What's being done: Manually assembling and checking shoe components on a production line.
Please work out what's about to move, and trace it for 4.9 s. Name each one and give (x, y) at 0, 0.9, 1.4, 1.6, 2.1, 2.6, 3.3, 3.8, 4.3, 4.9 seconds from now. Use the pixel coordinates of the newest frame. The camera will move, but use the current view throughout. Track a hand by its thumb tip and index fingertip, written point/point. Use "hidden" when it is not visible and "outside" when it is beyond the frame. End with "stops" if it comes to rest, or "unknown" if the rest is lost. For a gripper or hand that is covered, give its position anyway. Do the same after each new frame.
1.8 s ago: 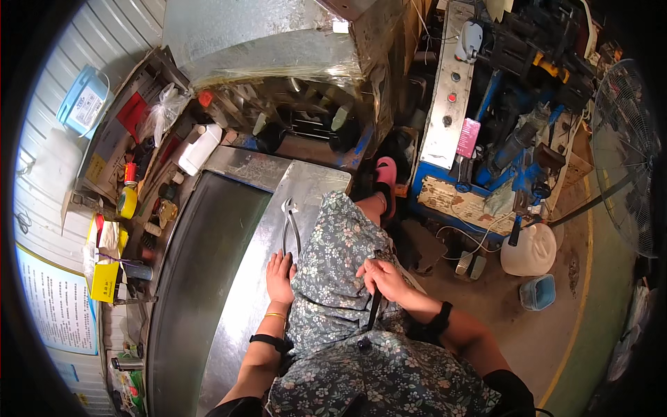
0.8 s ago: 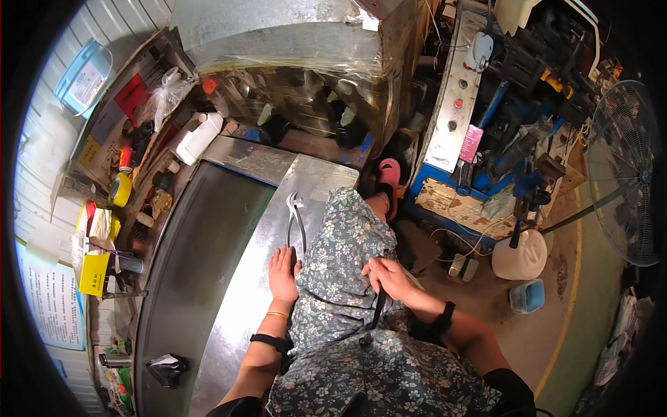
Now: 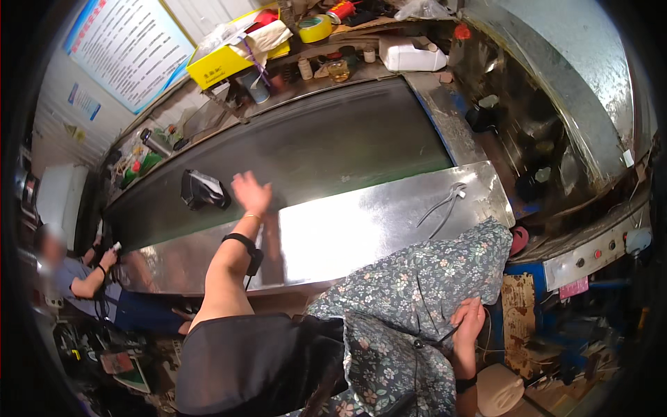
black shoe with white insole: (204, 190) (231, 198) (497, 313) (507, 356) (500, 345) (486, 335) (470, 313) (466, 311) (455, 295) (451, 303)
left hand: (277, 185)/(257, 172) (237, 198)/(242, 201) (356, 302)/(382, 264) (435, 331)/(467, 265) (508, 249)/(507, 262) (489, 308)/(516, 284) (485, 288)/(498, 255) (490, 285)/(500, 248) (472, 268)/(474, 244) (492, 238)/(505, 252)
right hand: (481, 301)/(465, 307) (470, 292)/(453, 299) (527, 266)/(540, 243) (508, 299)/(530, 279) (484, 318)/(513, 284) (454, 330)/(472, 311) (479, 308)/(495, 296) (468, 327)/(481, 309) (458, 305)/(489, 288) (452, 324)/(484, 301)

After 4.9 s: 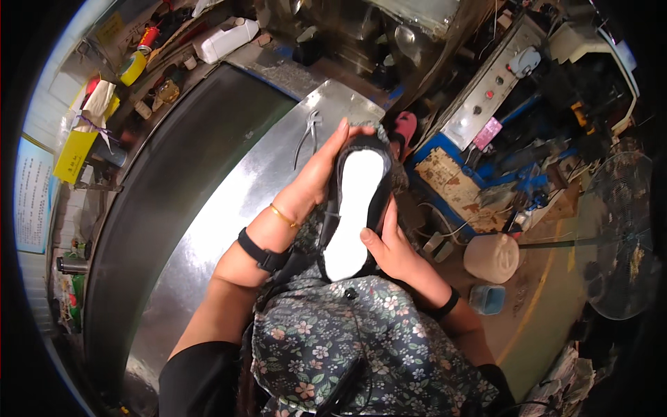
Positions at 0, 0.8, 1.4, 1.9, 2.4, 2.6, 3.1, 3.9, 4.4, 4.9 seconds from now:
black shoe with white insole: (355, 208) (370, 217) (409, 222) (390, 246) (329, 60) (326, 47) stops
metal lasting pliers: (310, 136) (310, 136) (310, 136) (309, 131) (318, 136) (309, 134) (305, 136) (303, 135) (347, 110) (347, 110)
left hand: (339, 126)/(366, 132) (385, 207)/(383, 146) (402, 265)/(412, 194) (315, 148)/(308, 131) (320, 158)/(311, 146) (313, 156)/(305, 145) (308, 153)/(300, 143) (305, 152)/(297, 142) (281, 261)/(288, 250) (376, 130)/(368, 130)
right hand: (366, 224)/(386, 187) (404, 171)/(400, 148) (461, 220)/(436, 180) (460, 245)/(445, 235) (335, 80)/(338, 68) (344, 187)/(336, 174) (509, 219)/(516, 223) (499, 217)/(498, 223) (503, 219)/(502, 224) (504, 220)/(502, 224)

